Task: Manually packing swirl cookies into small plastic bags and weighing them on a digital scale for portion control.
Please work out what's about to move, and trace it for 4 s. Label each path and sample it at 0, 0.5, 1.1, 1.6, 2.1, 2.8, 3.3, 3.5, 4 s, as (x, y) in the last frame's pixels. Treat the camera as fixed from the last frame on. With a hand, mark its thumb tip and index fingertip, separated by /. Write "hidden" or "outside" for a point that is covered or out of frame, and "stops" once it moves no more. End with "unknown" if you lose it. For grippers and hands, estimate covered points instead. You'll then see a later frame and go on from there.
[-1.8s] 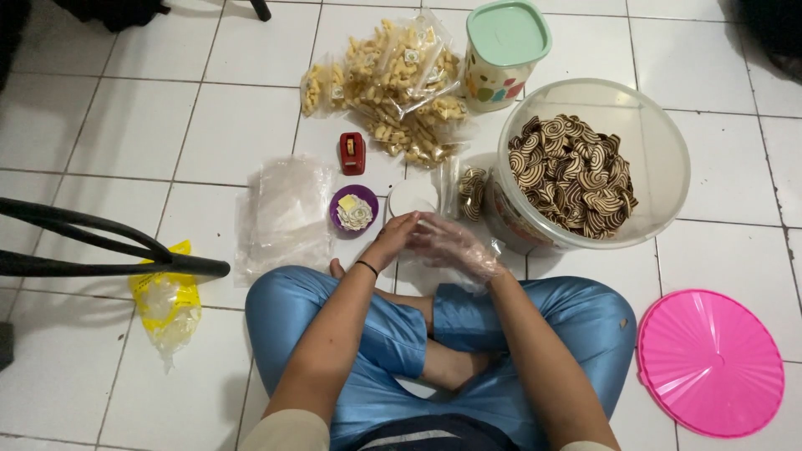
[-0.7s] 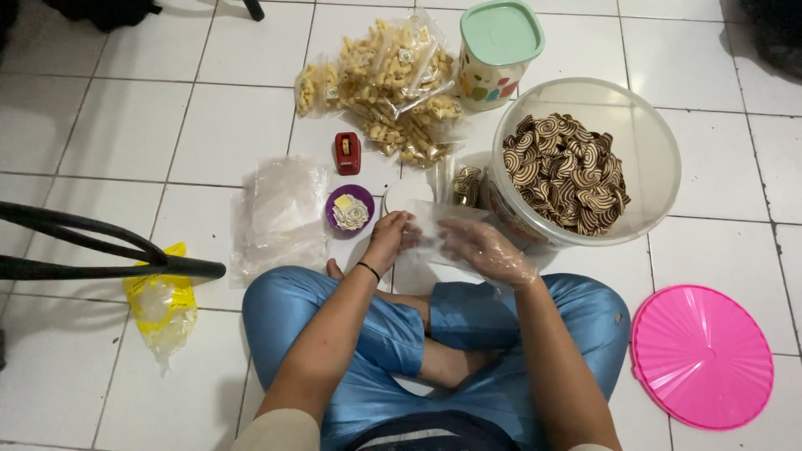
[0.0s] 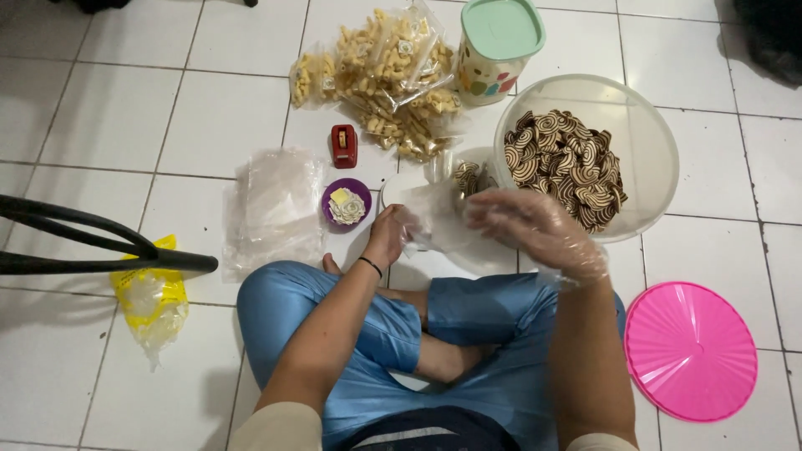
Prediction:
small clear plastic bag: (434, 214) (422, 204) (422, 201) (425, 204) stops
brown swirl cookie: hidden hidden (538, 177) (458, 181) (428, 209) (406, 230) (405, 228) (408, 229) hidden
brown swirl cookie: hidden hidden hidden hidden hidden hidden (535, 150) (469, 175) (425, 192)
left hand: (399, 206)/(405, 207) (393, 204)/(399, 207) (392, 205)/(402, 204) (400, 207)/(403, 208) (405, 206)/(410, 206) (405, 204)/(412, 205) (394, 186)/(407, 204) (396, 190)/(408, 204) (398, 192)/(416, 203)
right hand: (485, 218)/(465, 204) (533, 198)/(525, 185) (539, 181)/(538, 171) (449, 189)/(454, 173) (426, 212)/(414, 193) (515, 188)/(510, 175) (540, 152)/(541, 142) (476, 175)/(475, 165) (437, 200)/(425, 184)

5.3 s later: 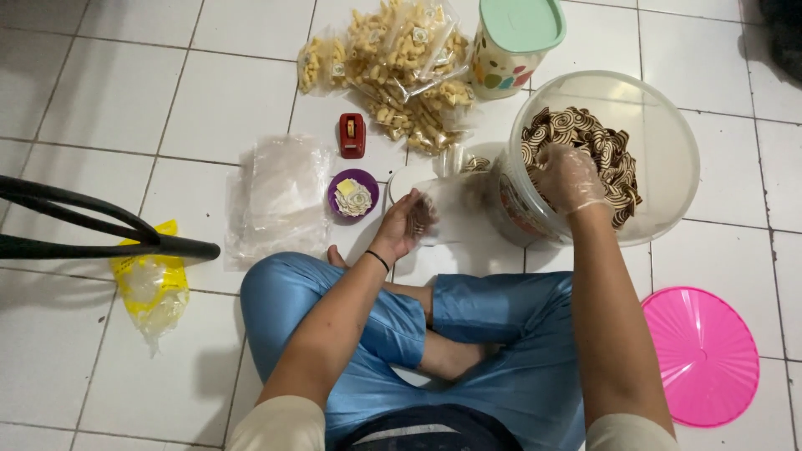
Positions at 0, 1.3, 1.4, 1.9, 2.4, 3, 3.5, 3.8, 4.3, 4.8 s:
small clear plastic bag: (445, 208) (438, 194) (440, 193) (443, 199) (433, 201) (428, 200) (422, 203) (430, 182) (417, 182) (417, 182)
brown swirl cookie: hidden (430, 224) (442, 219) (458, 227) (450, 229) (443, 223) (435, 231) (449, 208) (430, 205) (430, 205)
left hand: (416, 188)/(413, 202) (406, 184)/(408, 185) (408, 185)/(407, 186) (442, 221)/(435, 209) (425, 196)/(429, 204) (405, 185)/(419, 201) (401, 187)/(411, 197) (375, 181)/(382, 185) (383, 185)/(385, 182) (373, 187)/(375, 192)
right hand: (533, 178)/(540, 166) (445, 212)/(446, 212) (458, 203)/(459, 205) (460, 201)/(461, 197) (448, 205)/(459, 202) (470, 190)/(462, 194) (441, 215)/(450, 205) (449, 188)/(451, 185) (456, 184)/(469, 163) (463, 221)/(463, 215)

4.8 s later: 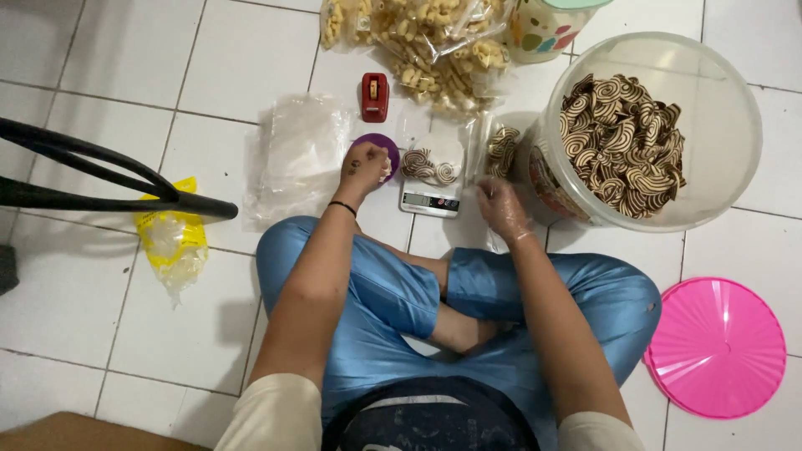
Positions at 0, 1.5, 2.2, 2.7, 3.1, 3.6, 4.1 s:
small clear plastic bag: (432, 149) (427, 146) (445, 172) (444, 186) (447, 198) (461, 207) (455, 195)
left hand: (383, 151)/(385, 156) (428, 164)/(425, 172) (420, 155)/(430, 168) (431, 161)/(426, 157) (435, 165)/(406, 159) (454, 185)/(448, 206) (421, 154)/(449, 174)
right hand: (477, 192)/(476, 185) (449, 131)/(457, 106) (452, 204)/(454, 189) (481, 185)/(479, 167) (471, 192)/(481, 201) (459, 196)/(475, 216) (466, 177)/(486, 199)

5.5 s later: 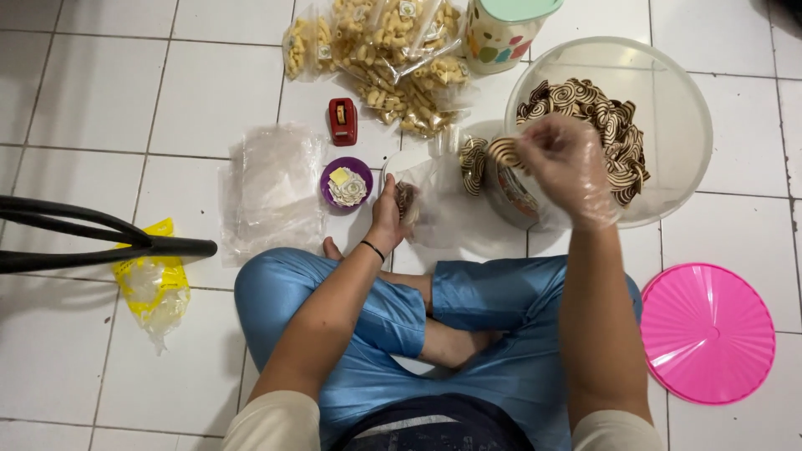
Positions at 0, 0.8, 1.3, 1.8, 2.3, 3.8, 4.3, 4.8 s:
small clear plastic bag: (429, 198) (408, 172) (419, 172) (410, 173) (410, 173) (423, 181) stops
brown swirl cookie: (505, 152) (406, 199) hidden hidden hidden hidden hidden hidden
left hand: (386, 175)/(413, 189) (351, 171)/(375, 170) (365, 178)/(371, 189) (380, 180)/(383, 181) (384, 184)/(386, 185) (382, 173)/(403, 175) (386, 177)/(407, 181) (386, 180)/(406, 181)
right hand: (511, 144)/(518, 144) (413, 224)/(438, 181) (440, 164)/(438, 164) (447, 172)/(448, 156) (453, 244)/(451, 233) (492, 210)/(485, 199) (548, 188)/(554, 183) (581, 142)/(583, 146)

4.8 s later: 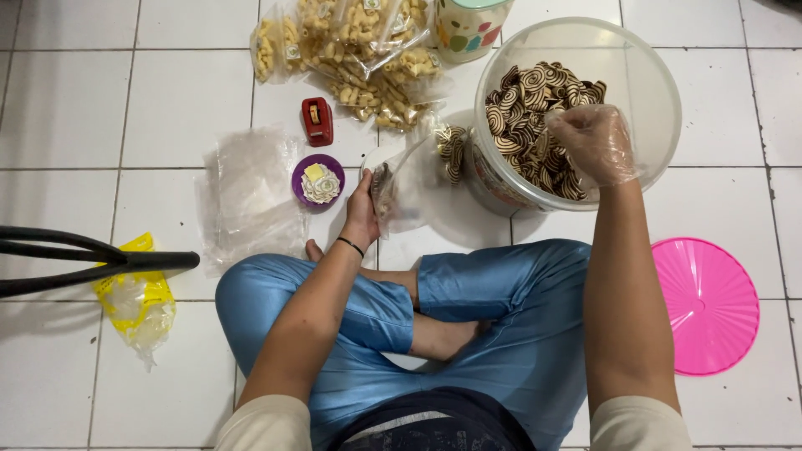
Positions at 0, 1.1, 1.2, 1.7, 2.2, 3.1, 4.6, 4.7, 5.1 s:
small clear plastic bag: (401, 179) (396, 165) (393, 165) (396, 162) (390, 166) (390, 166) (382, 172) (384, 178) (388, 181)
brown swirl cookie: (551, 124) (381, 184) (380, 181) hidden hidden hidden hidden hidden hidden
left hand: (363, 174)/(384, 174) (346, 165)/(366, 165) (343, 161)/(363, 162) (357, 176)/(363, 179) (355, 181)/(357, 178) (356, 180)/(361, 180) (357, 165)/(380, 175) stops
right hand: (549, 123)/(552, 126) (434, 187)/(448, 167) (398, 212)/(418, 175) (421, 146)/(424, 147) (426, 207)/(425, 204) (432, 212)/(433, 206) (514, 184)/(536, 172) (516, 180)/(534, 169) (529, 162)/(532, 157)

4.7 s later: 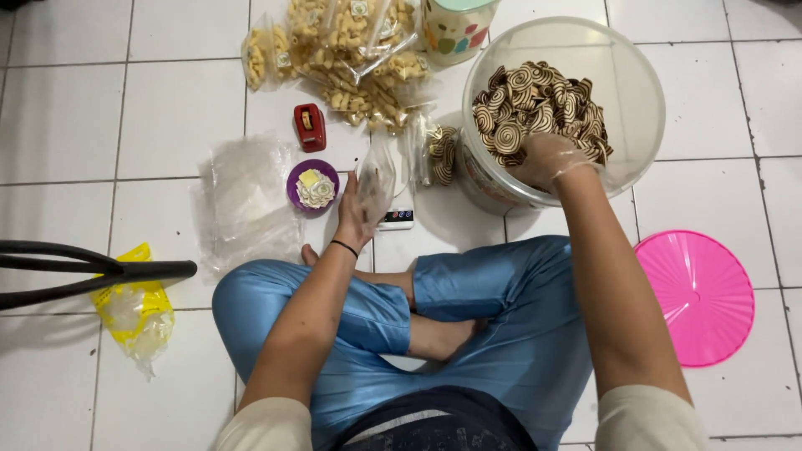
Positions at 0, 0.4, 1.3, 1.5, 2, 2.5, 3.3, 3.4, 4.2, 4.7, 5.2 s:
small clear plastic bag: (376, 179) (380, 182) (396, 180) (396, 180) (396, 170) (391, 168) stops
brown swirl cookie: hidden (517, 164) (477, 149) (422, 173) (379, 203) hidden hidden hidden hidden hidden hidden
left hand: (350, 170)/(372, 175) (351, 171)/(373, 173) (355, 167)/(374, 173) (354, 168)/(371, 174) (351, 165)/(369, 169) (343, 167)/(359, 165) (349, 181)/(356, 189) (349, 184)/(359, 197) (344, 182)/(349, 186) (360, 185)/(363, 190) (366, 194)/(369, 201)
right hand: (505, 178)/(523, 166) (518, 160)/(521, 155) (479, 138)/(484, 129) (421, 168)/(424, 156) (521, 132)/(515, 139) (459, 157)/(466, 155) (403, 148)/(405, 148) (404, 148)/(407, 148) (431, 215)/(430, 206) (419, 211)/(422, 203) (406, 196)/(412, 203)

